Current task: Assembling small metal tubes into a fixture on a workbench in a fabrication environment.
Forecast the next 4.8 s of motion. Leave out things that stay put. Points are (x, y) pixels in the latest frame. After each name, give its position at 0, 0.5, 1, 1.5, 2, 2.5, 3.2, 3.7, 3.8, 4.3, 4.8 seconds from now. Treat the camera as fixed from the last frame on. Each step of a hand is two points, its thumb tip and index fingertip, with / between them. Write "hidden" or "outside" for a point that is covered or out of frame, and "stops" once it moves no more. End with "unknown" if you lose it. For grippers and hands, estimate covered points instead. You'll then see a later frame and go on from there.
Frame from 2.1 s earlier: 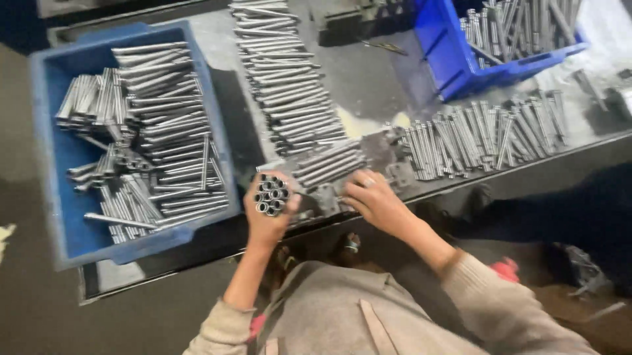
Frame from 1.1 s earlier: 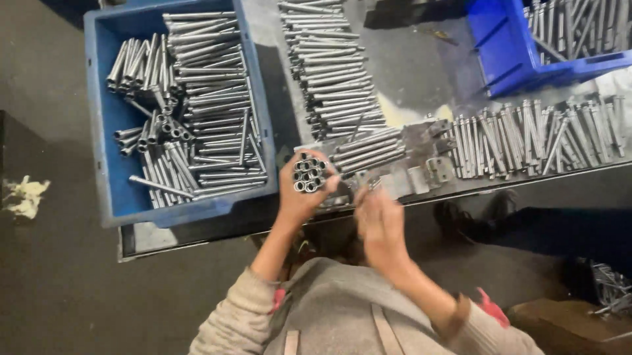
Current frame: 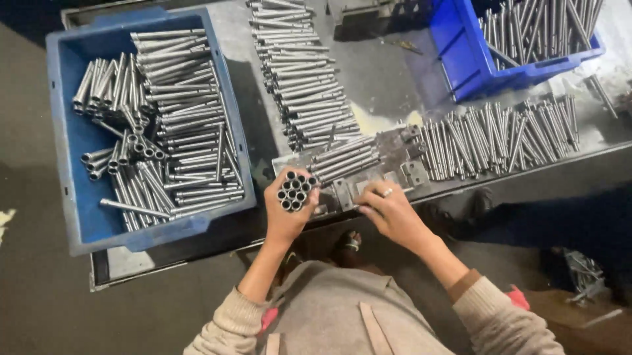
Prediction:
bundle of steel tubes: (295, 190) (290, 188) (300, 193) (286, 183) (291, 185) (298, 185) (290, 189) (281, 188) stops
steel tube: (380, 198) (377, 189) (494, 126) hidden hidden hidden hidden hidden hidden hidden hidden
steel tube: hidden hidden hidden (329, 221) (316, 242) (386, 198) (502, 125) hidden hidden hidden hidden
steel tube: hidden hidden hidden hidden hidden hidden hidden (328, 218) (319, 243) (317, 250) (319, 249)
left hand: (317, 190)/(313, 179) (315, 180)/(311, 180) (329, 188)/(320, 181) (315, 183)/(305, 172) (321, 190)/(311, 181) (325, 182)/(314, 175) (317, 181)/(306, 184) (306, 181)/(297, 183) stops
right hand: (358, 207)/(358, 205) (353, 197)/(353, 193) (463, 136)/(493, 107) (327, 229)/(319, 233) (307, 239)/(320, 252) (362, 206)/(366, 205) (466, 134)/(501, 106) (332, 220)/(324, 236) (317, 235)/(312, 254) (312, 230)/(311, 250) (314, 227)/(314, 249)

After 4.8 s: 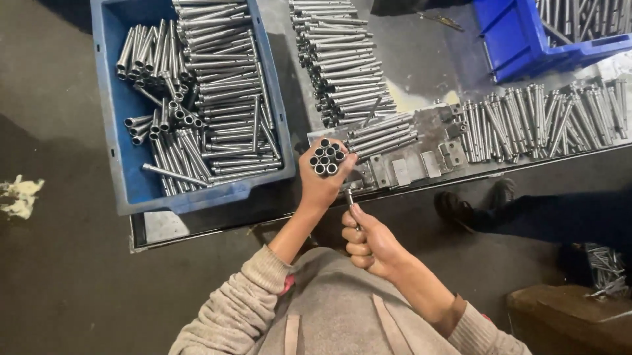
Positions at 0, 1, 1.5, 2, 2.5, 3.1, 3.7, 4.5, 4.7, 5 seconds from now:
bundle of steel tubes: (327, 158) (327, 159) (333, 161) (327, 159) (328, 159) (328, 160) (328, 160) (338, 168) (323, 163) (320, 163)
steel tube: (357, 223) (373, 213) (347, 66) hidden hidden hidden hidden hidden hidden hidden
steel tube: hidden hidden hidden (390, 157) (356, 230) (356, 230) (415, 177) hidden hidden hidden
steel tube: hidden hidden hidden hidden hidden hidden hidden hidden (369, 159) (355, 229)
left hand: (357, 154)/(345, 153) (355, 157)/(344, 153) (359, 158)/(347, 151) (353, 154)/(348, 150) (349, 154)/(344, 152) (352, 160)/(348, 156) (356, 155)/(350, 152) (365, 162)/(358, 152) (348, 154)/(349, 153) (342, 156)/(343, 161)
right hand: (353, 201)/(353, 223) (378, 192)/(376, 203) (347, 70)/(334, 58) (381, 147)/(373, 157) (351, 207)/(340, 221) (349, 201)/(343, 219) (394, 185)/(398, 184) (394, 163)/(391, 144) (369, 160)/(360, 155) (348, 210)/(346, 231)

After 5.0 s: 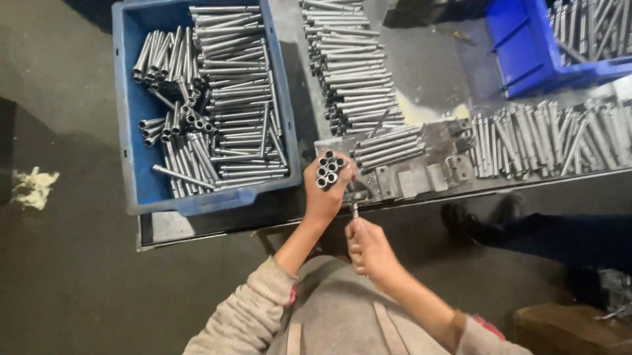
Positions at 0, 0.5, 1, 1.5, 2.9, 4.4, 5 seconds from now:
steel tube: hidden hidden hidden hidden (358, 239) (498, 176) hidden
left hand: (351, 163)/(351, 169) (356, 162)/(354, 166) (358, 163)/(355, 166) (354, 160)/(352, 169) (352, 161)/(352, 154) (360, 163)/(364, 163) (364, 164)/(363, 159)
right hand: (354, 217)/(352, 238) (356, 213)/(348, 232) (356, 208)/(355, 230) (354, 243)/(371, 255) (353, 212)/(347, 229) (478, 176)/(474, 175) (361, 170)/(361, 170)

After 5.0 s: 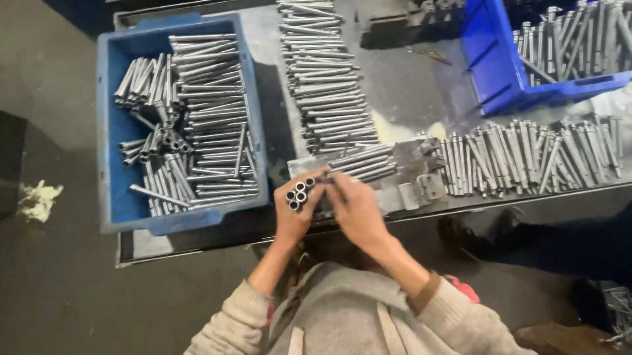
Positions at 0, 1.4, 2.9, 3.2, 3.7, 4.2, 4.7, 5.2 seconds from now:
bundle of steel tubes: (299, 194) (300, 188) (346, 207) (336, 189) (349, 211) stops
steel tube: (324, 180) (400, 207) (383, 219) (376, 237) (398, 207) stops
left hand: (323, 183)/(324, 177) (322, 178)/(324, 173) (390, 219)/(379, 204) (368, 188)/(360, 190) (365, 216)/(350, 207) (363, 221)/(350, 213) (363, 223)/(348, 206) (364, 222)/(346, 205)
right hand: (327, 188)/(327, 187) (371, 216)/(374, 212) (391, 212)/(377, 216) (370, 236)/(365, 237) (370, 215)/(374, 212) (364, 189)/(367, 190) (419, 210)/(420, 176) (422, 207)/(423, 175)

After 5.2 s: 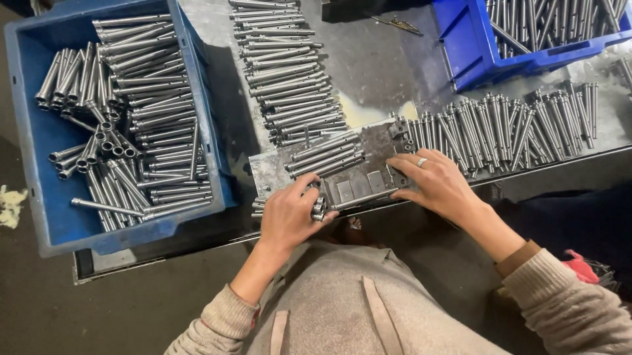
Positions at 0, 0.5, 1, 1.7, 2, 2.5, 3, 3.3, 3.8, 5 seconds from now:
bundle of steel tubes: (318, 205) (311, 206) (259, 205) (248, 198) (241, 198) (238, 198) (254, 195) (255, 192) (264, 204) (262, 195)
steel tube: (363, 199) (372, 197) (463, 148) hidden hidden hidden hidden hidden hidden hidden
steel tube: hidden hidden hidden (322, 187) (298, 253) (274, 269) (359, 189) (418, 197) hidden hidden
steel tube: hidden hidden hidden hidden hidden hidden hidden hidden (288, 185) (361, 198)
left hand: (332, 216)/(313, 200) (337, 207)/(312, 203) (289, 182)/(285, 204) (271, 191)/(280, 179) (260, 189)/(274, 191) (245, 187)/(270, 181) (262, 186)/(282, 161) (283, 183)/(277, 165) (284, 197)/(292, 164) (253, 187)/(293, 181)
right hand: (392, 196)/(391, 163) (365, 218)/(361, 191) (452, 154)/(459, 136) (326, 191)/(320, 202) (292, 226)/(284, 242) (261, 276)/(278, 286) (336, 197)/(341, 195) (391, 197)/(391, 188) (293, 195)/(289, 178) (336, 206)/(338, 202)

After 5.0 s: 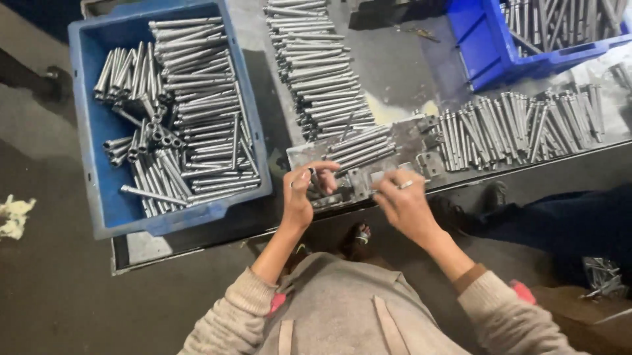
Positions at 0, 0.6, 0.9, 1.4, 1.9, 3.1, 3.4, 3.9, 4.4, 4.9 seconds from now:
bundle of steel tubes: (312, 179) (315, 178) (316, 182) (295, 179) (295, 176) (293, 161) (300, 162) (305, 166) stops
steel tube: (399, 186) (521, 116) hidden hidden hidden hidden hidden hidden hidden hidden
steel tube: hidden hidden hidden (331, 235) (329, 235) (310, 246) (394, 186) (415, 205) (401, 185) (392, 170)
left hand: (307, 170)/(339, 168) (321, 175)/(333, 152) (324, 187)/(328, 141) (285, 177)/(323, 157) (292, 172)/(320, 156) (291, 170)/(313, 155) (296, 173)/(316, 151) (297, 170)/(315, 151) (295, 172)/(311, 153) (293, 173)/(312, 154)
right hand: (374, 195)/(375, 191) (485, 125)/(519, 99) (389, 165)/(391, 145) (325, 213)/(323, 229) (326, 220)/(317, 236) (306, 251)/(316, 258) (380, 187)/(378, 179) (391, 214)/(389, 207) (374, 190)/(374, 187) (365, 178)/(365, 174)

